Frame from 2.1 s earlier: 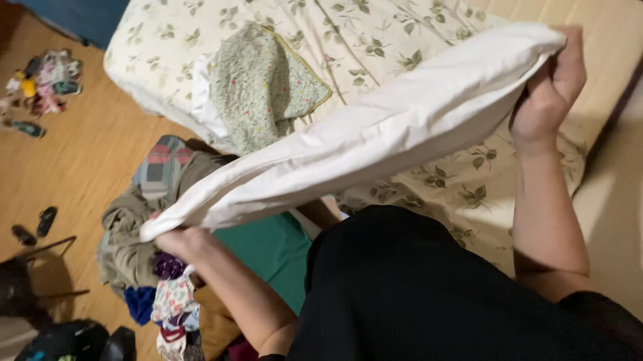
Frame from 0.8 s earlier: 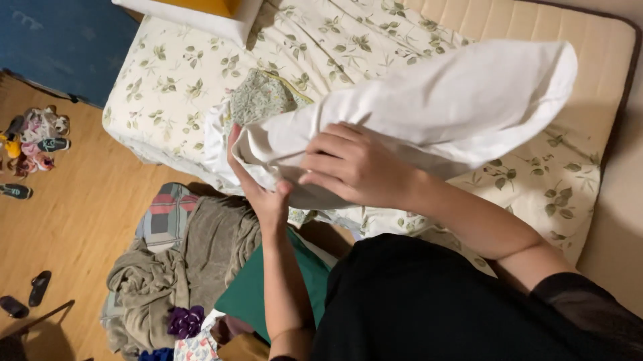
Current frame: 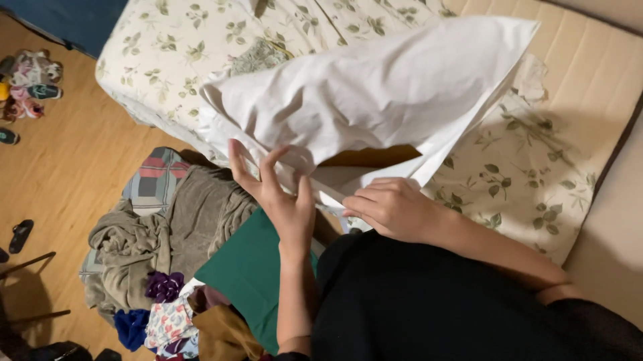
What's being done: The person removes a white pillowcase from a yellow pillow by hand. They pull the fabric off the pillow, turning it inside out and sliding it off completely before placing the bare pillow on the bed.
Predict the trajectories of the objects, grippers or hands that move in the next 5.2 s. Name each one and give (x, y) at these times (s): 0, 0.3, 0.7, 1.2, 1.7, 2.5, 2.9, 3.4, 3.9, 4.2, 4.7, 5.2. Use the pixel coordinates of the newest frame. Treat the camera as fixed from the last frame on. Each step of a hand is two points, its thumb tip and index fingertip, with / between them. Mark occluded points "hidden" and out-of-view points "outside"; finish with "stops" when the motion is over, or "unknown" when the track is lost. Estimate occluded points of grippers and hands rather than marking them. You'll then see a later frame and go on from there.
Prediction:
white pillowcase: (367, 100) (357, 112) (359, 115) (360, 107) (350, 111) (353, 120) (350, 119) (348, 118) (352, 129) (357, 140) (355, 154) (338, 168)
yellow foam pillow: (372, 157) (366, 165) hidden hidden hidden hidden hidden hidden hidden hidden hidden (446, 150)
left hand: (299, 172)/(287, 149) (279, 185)/(264, 158) (376, 180)/(370, 169) (358, 165)/(341, 162) (331, 157)/(344, 151) (298, 163)/(314, 166) (347, 180)/(333, 156) (399, 135)/(394, 106) (415, 145)/(412, 114) (421, 161)/(418, 131) (422, 180)/(418, 151) (421, 191)/(427, 183)
right hand: (346, 208)/(345, 206) (360, 199)/(360, 196) (383, 185)/(377, 167) (371, 177)/(383, 152) (376, 169)/(382, 152) (415, 165)/(401, 157) (408, 167)/(417, 165) (422, 164)/(431, 154) (447, 140)/(445, 145) (460, 131)/(456, 139) (458, 124)/(469, 139) (440, 110)/(467, 133)

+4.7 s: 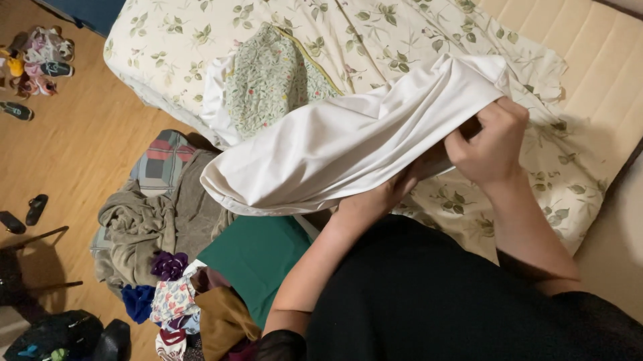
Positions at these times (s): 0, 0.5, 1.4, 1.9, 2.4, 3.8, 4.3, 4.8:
white pillowcase: (352, 143) (333, 157) (288, 156) (287, 165) (294, 129) (252, 116) (270, 119) (276, 116)
yellow foam pillow: hidden (443, 143) (419, 152) (415, 163) (396, 143) (386, 111) (380, 125) (355, 138)
left hand: (418, 173)/(415, 143) (415, 184)/(422, 176) (360, 178)/(364, 167) (340, 190)/(338, 184) (303, 160)/(279, 127) (269, 130)/(278, 111) (264, 143)/(237, 118) (232, 130)/(231, 120)
right hand: (457, 117)/(467, 133) (439, 101)/(464, 127) (417, 94)/(429, 144) (419, 104)/(423, 138) (422, 83)/(414, 115) (316, 158)/(322, 118) (310, 165)/(308, 132) (330, 174)/(330, 161)

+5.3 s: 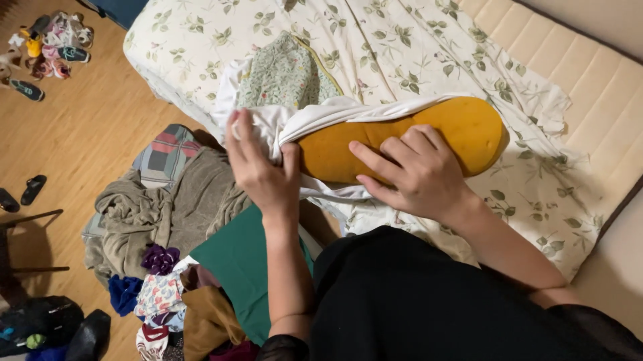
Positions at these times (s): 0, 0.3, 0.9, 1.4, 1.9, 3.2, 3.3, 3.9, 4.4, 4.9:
white pillowcase: (301, 120) (309, 110) (320, 113) (317, 113) (331, 126) (341, 186) (353, 183) (368, 170) (364, 172) (362, 161)
yellow foam pillow: (394, 140) (405, 139) (377, 147) (404, 149) (391, 151) (376, 129) (378, 127) (359, 106) (360, 109) (362, 94)
left hand: (280, 141)/(247, 112) (277, 128)/(268, 104) (256, 114)/(258, 93) (276, 121)/(278, 115) (270, 124)/(256, 89) (313, 154)/(290, 111) (319, 158)/(287, 114) (321, 149)/(265, 106) (324, 150)/(266, 113) (296, 124)/(244, 108)
right hand: (358, 175)/(354, 144) (330, 172)/(326, 129) (340, 183)/(345, 180) (314, 194)/(317, 133) (323, 191)/(323, 159) (358, 165)/(378, 104) (390, 147)/(414, 92) (481, 127)/(484, 116) (462, 146)/(473, 131) (469, 122)/(465, 136)

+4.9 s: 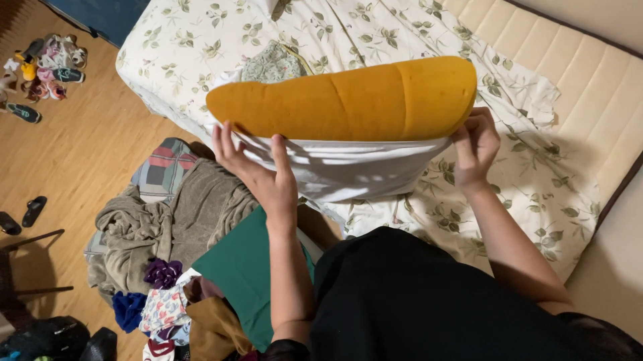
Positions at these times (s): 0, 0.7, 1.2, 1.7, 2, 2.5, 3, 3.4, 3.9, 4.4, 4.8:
yellow foam pillow: (347, 102) (343, 108) (347, 106) (348, 109) (350, 107) (359, 100) (354, 90) (352, 95) (358, 96) (361, 100) (349, 97)
left hand: (283, 137)/(230, 124) (275, 145)/(230, 119) (245, 138)/(229, 122) (249, 143)/(235, 135) (249, 143)/(241, 142) (265, 163)/(255, 135) (242, 126)/(251, 120) (239, 125)/(247, 112) (250, 141)/(258, 145) (260, 148)/(249, 143) (252, 157)/(251, 140)
right hand: (455, 123)/(453, 136) (443, 143)/(443, 146) (442, 133)/(441, 140) (441, 129)/(440, 128) (446, 124)/(445, 117) (458, 100)/(452, 97) (464, 82)/(452, 102) (463, 92)/(462, 79) (468, 90)/(471, 86) (469, 111)/(473, 100) (458, 113)/(460, 97)

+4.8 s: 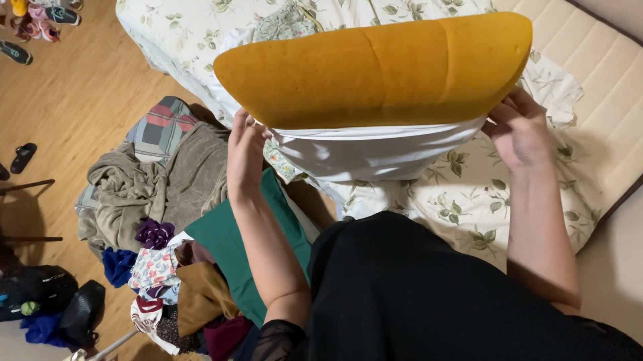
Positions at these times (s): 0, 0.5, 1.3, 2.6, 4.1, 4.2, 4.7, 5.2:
white pillowcase: (367, 153) (370, 156) (371, 151) (377, 145) (364, 154) stops
yellow foam pillow: (375, 75) (383, 78) (376, 68) (364, 55) (359, 67) (358, 69) (365, 65) (364, 71)
left hand: (263, 127)/(263, 109) (285, 128)/(269, 103) (303, 112)/(268, 109) (297, 133)/(280, 116) (275, 126)/(250, 117) (275, 126)/(250, 115) (271, 124)/(270, 122) (266, 128)/(268, 131)
right hand: (485, 107)/(491, 90) (478, 118)/(484, 94) (465, 126)/(474, 104) (446, 100)/(471, 76) (464, 121)/(458, 121) (463, 110)/(451, 112) (467, 95)/(481, 79) (477, 80)/(466, 84)

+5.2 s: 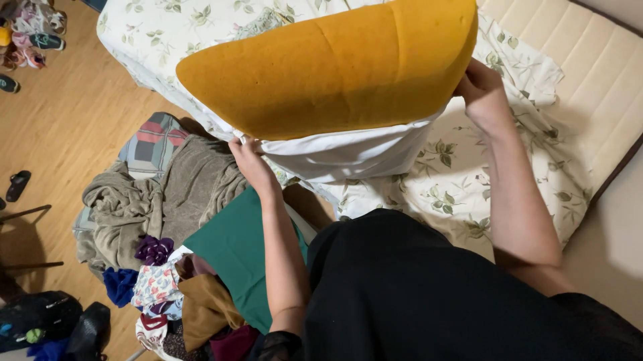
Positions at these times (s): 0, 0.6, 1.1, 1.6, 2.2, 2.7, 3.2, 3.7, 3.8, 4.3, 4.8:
white pillowcase: (347, 153) (343, 153) (347, 157) (364, 153) (366, 148) (365, 151) (363, 147) (358, 145) (357, 146) (356, 151) (358, 143)
yellow foam pillow: (337, 73) (340, 69) (340, 74) (344, 73) (326, 68) (341, 74) (325, 67) (334, 63) (333, 63) (331, 67) (320, 68)
left hand: (248, 140)/(250, 143) (251, 133)/(257, 139) (248, 132)/(234, 131) (337, 149)/(324, 141) (330, 146)/(330, 136) (326, 148)/(332, 136) (327, 147)/(332, 136) (305, 128)/(274, 125) (306, 121)/(264, 125) (297, 131)/(262, 122) (296, 144)/(273, 123)
right hand: (449, 70)/(439, 76) (449, 82)/(455, 84) (452, 103)/(458, 93) (459, 98)/(461, 92) (415, 115)/(416, 104) (420, 125)/(418, 123) (414, 103)/(448, 81) (418, 114)/(438, 95) (417, 114)/(437, 96) (415, 121)/(437, 104) (435, 74)/(441, 55)

